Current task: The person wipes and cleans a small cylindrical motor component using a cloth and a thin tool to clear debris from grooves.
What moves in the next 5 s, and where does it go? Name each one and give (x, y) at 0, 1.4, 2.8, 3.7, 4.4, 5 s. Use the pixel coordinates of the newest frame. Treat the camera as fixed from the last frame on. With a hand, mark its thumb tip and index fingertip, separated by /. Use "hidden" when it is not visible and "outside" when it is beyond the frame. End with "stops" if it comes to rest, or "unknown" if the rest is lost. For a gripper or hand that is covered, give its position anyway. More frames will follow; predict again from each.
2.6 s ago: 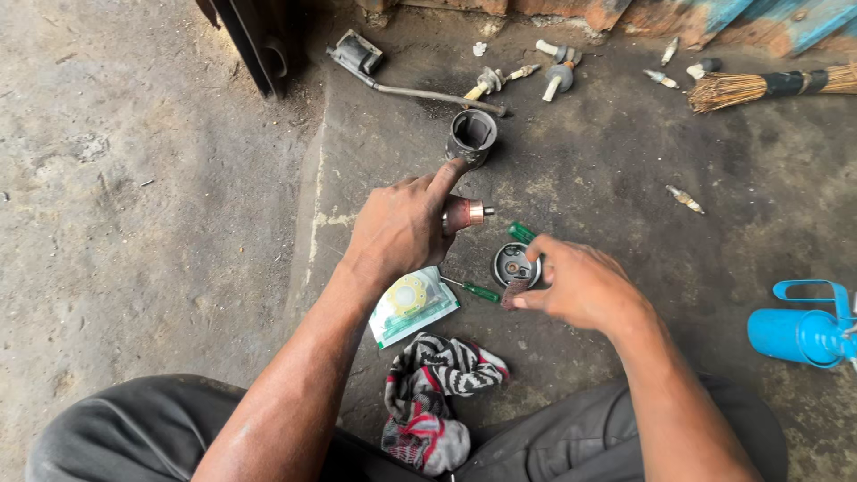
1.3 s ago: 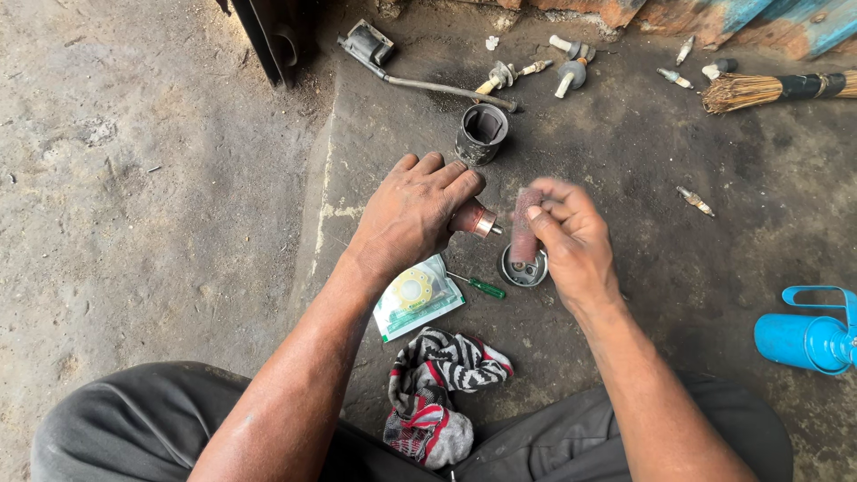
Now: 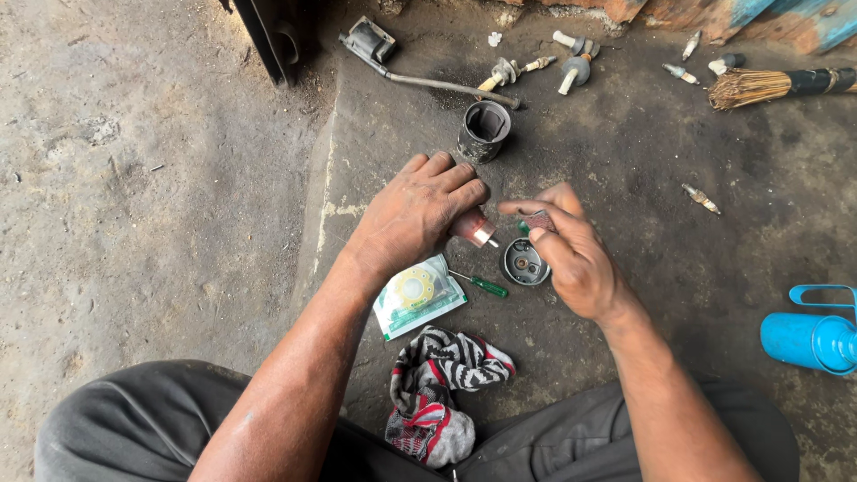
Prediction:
reddish sandpaper piece: (538, 222) hidden hidden (480, 229) (493, 221) (503, 215)
left hand: (462, 227)/(478, 199) (470, 227)/(468, 204) (465, 232)/(460, 214) (456, 224)/(460, 206) (470, 222)/(474, 196) (467, 214)/(467, 199)
right hand: (531, 227)/(503, 204) (509, 213)/(500, 209) (485, 230)/(481, 226) (483, 237)/(478, 234) (522, 201)/(514, 195) (530, 212)/(506, 216)

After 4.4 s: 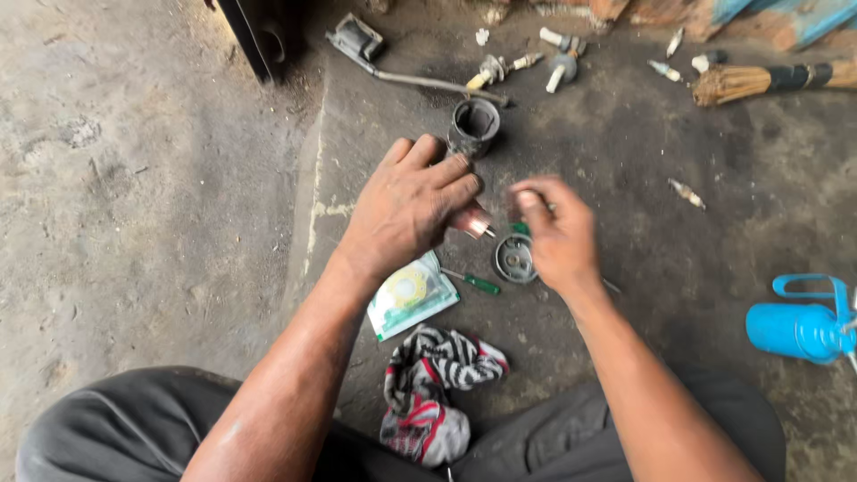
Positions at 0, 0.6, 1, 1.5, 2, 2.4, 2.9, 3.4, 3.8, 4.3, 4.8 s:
cylindrical motor armature: (465, 217) (469, 219) (472, 219) (466, 222) (475, 230) (465, 188) (452, 222) (450, 244) (446, 263) (432, 250) (434, 230)
reddish sandpaper piece: (488, 217) (498, 210) (511, 200) (488, 231) (491, 242) (498, 225) (467, 240) hidden hidden hidden hidden
left hand: (465, 218)/(469, 192) (461, 210)/(462, 195) (465, 211)/(470, 194) (464, 213)/(466, 198) (476, 224)/(491, 195) (457, 195)/(434, 130) (411, 143)/(442, 180) (431, 151)/(446, 198) (454, 178)/(434, 225) (434, 163)/(424, 214) (418, 160)/(425, 205)
right hand: (516, 197)/(508, 190) (525, 206)/(501, 211) (548, 188)/(504, 193) (474, 242)/(475, 210) (464, 249)/(478, 229) (472, 227)/(488, 213) (458, 231)/(469, 220) (445, 284)/(459, 288) (437, 313)/(454, 319) (434, 296)/(445, 299) (439, 279)/(447, 287)

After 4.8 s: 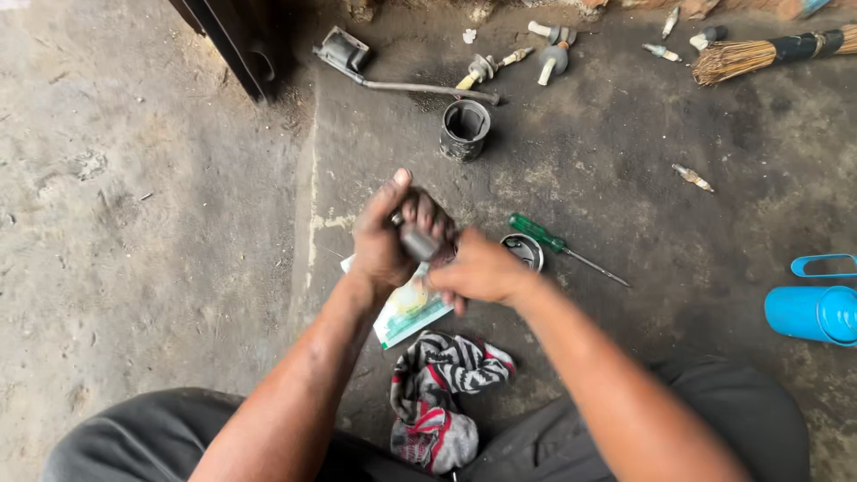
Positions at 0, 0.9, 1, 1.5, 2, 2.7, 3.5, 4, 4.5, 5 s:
cylindrical motor armature: (420, 242) (394, 241) (403, 230) (407, 225) (417, 234) (425, 241) (421, 276) (402, 280) (412, 288) (409, 286)
left hand: (396, 176)/(408, 219) (371, 177)/(378, 217) (363, 179)/(380, 210) (380, 175)/(393, 204) (385, 172)/(397, 209) (387, 165)/(405, 213) (419, 202)/(428, 236) (406, 210)/(399, 265) (415, 227)/(409, 271) (409, 228)/(398, 271)
right hand: (430, 290)/(440, 298) (404, 278)/(412, 278) (429, 255)/(435, 244) (421, 257)/(430, 255) (425, 270)/(438, 273) (433, 253)/(443, 256) (420, 323)/(424, 323) (410, 335)/(422, 339) (419, 320)/(430, 324) (424, 361)/(438, 363)

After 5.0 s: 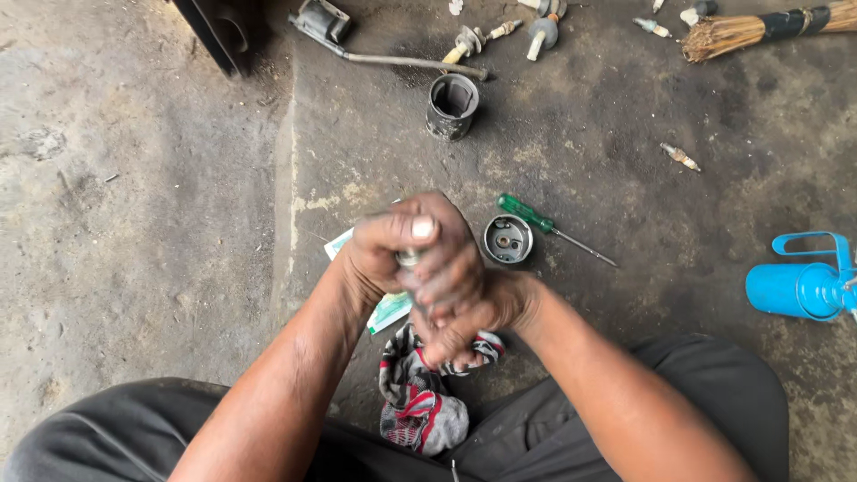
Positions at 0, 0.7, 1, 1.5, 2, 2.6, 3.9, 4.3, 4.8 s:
cylindrical motor armature: (412, 268) (434, 199) (414, 261) (411, 248) (425, 237) (414, 251) (416, 286) (373, 204) (378, 200)
grey, black and red patterned cloth: (426, 388) (426, 388) (426, 388) (426, 388) (426, 388) (426, 388) (426, 388) (426, 388) (510, 305)
left hand: (414, 208)/(402, 253) (408, 147)/(429, 166) (417, 212)/(404, 270) (413, 190)/(404, 251) (381, 137)/(401, 205) (384, 157)/(404, 233) (414, 221)/(415, 275) (298, 122)/(344, 172) (296, 128)/(348, 165)
right hand: (429, 344)/(441, 346) (445, 234)/(455, 233) (436, 352)/(447, 352) (439, 333)/(442, 343) (425, 283)/(435, 287) (419, 280)/(437, 289) (437, 351)/(434, 349) (524, 347)/(518, 266) (521, 224)/(503, 240)

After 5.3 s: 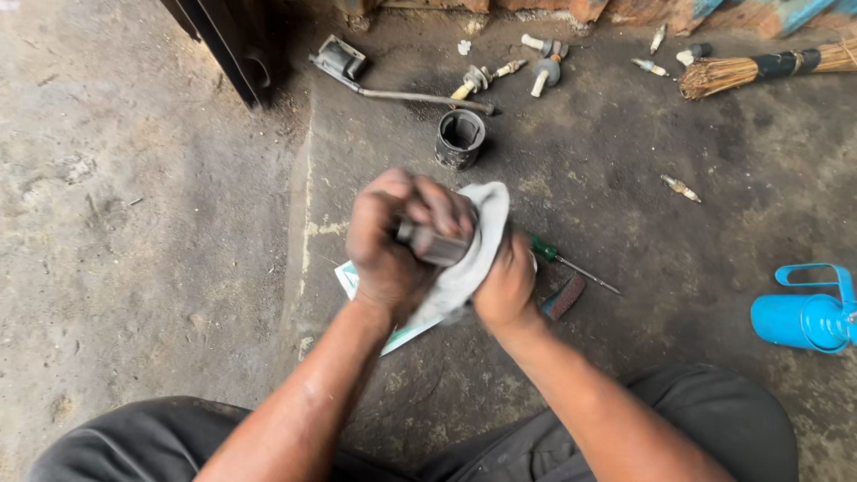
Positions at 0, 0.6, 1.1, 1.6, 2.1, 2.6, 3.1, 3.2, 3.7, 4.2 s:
cylindrical motor armature: (437, 245) (406, 222) (418, 238) (445, 245) (352, 202) (386, 217) (404, 226) stops
reddish sandpaper piece: (565, 297) (565, 297) (565, 297) (565, 297) (564, 299) (563, 300) (479, 230) (477, 230) (456, 254) (464, 248)
grey, black and red patterned cloth: (469, 254) (444, 278) (485, 337) (464, 289) (404, 388) stops
left hand: (390, 186)/(413, 205) (353, 174)/(377, 191) (362, 181)/(385, 213) (405, 199)/(421, 208) (304, 157)/(328, 174) (337, 168)/(366, 185) (361, 164)/(387, 190) stops
right hand: (454, 246)/(463, 227) (462, 261)/(470, 220) (453, 276)/(430, 294) (464, 239)/(470, 219) (512, 333)/(509, 317) (557, 300)/(565, 288) (485, 231)/(479, 220) (484, 230)/(480, 223) (475, 256)/(453, 256) (484, 254)/(457, 254)

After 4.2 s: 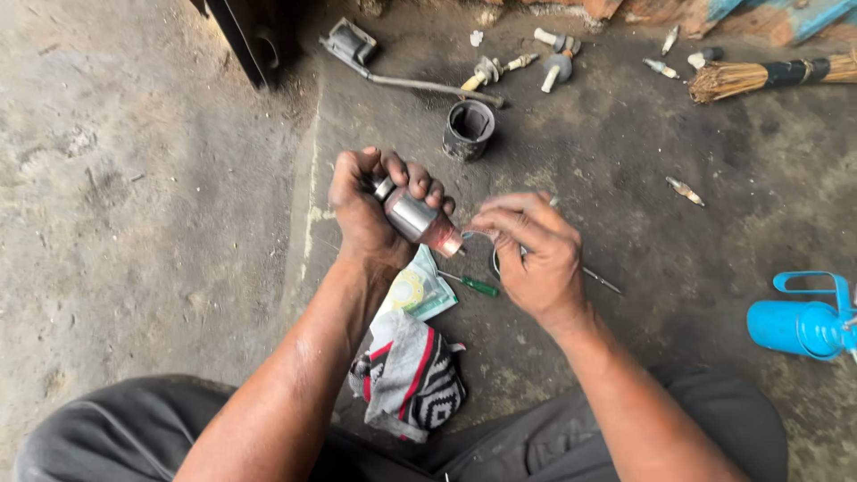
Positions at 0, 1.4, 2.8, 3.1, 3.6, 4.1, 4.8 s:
cylindrical motor armature: (412, 214) (401, 211) (410, 197) (411, 198) (415, 200) (410, 193) (406, 192)
reddish sandpaper piece: (478, 234) (466, 239) (457, 256) (503, 218) (445, 272) (441, 258) (443, 261)
left hand: (374, 151)/(399, 178) (364, 149)/(387, 175) (307, 132)/(397, 146) (337, 129)/(409, 160) (359, 124)/(420, 161) (344, 117)/(407, 155) (337, 119)/(404, 156)
right hand: (496, 243)/(469, 242) (484, 230)/(465, 224) (464, 257)/(468, 234) (494, 227)/(493, 212) (475, 250)/(451, 251) (461, 247)/(445, 242) (470, 245)/(448, 243)

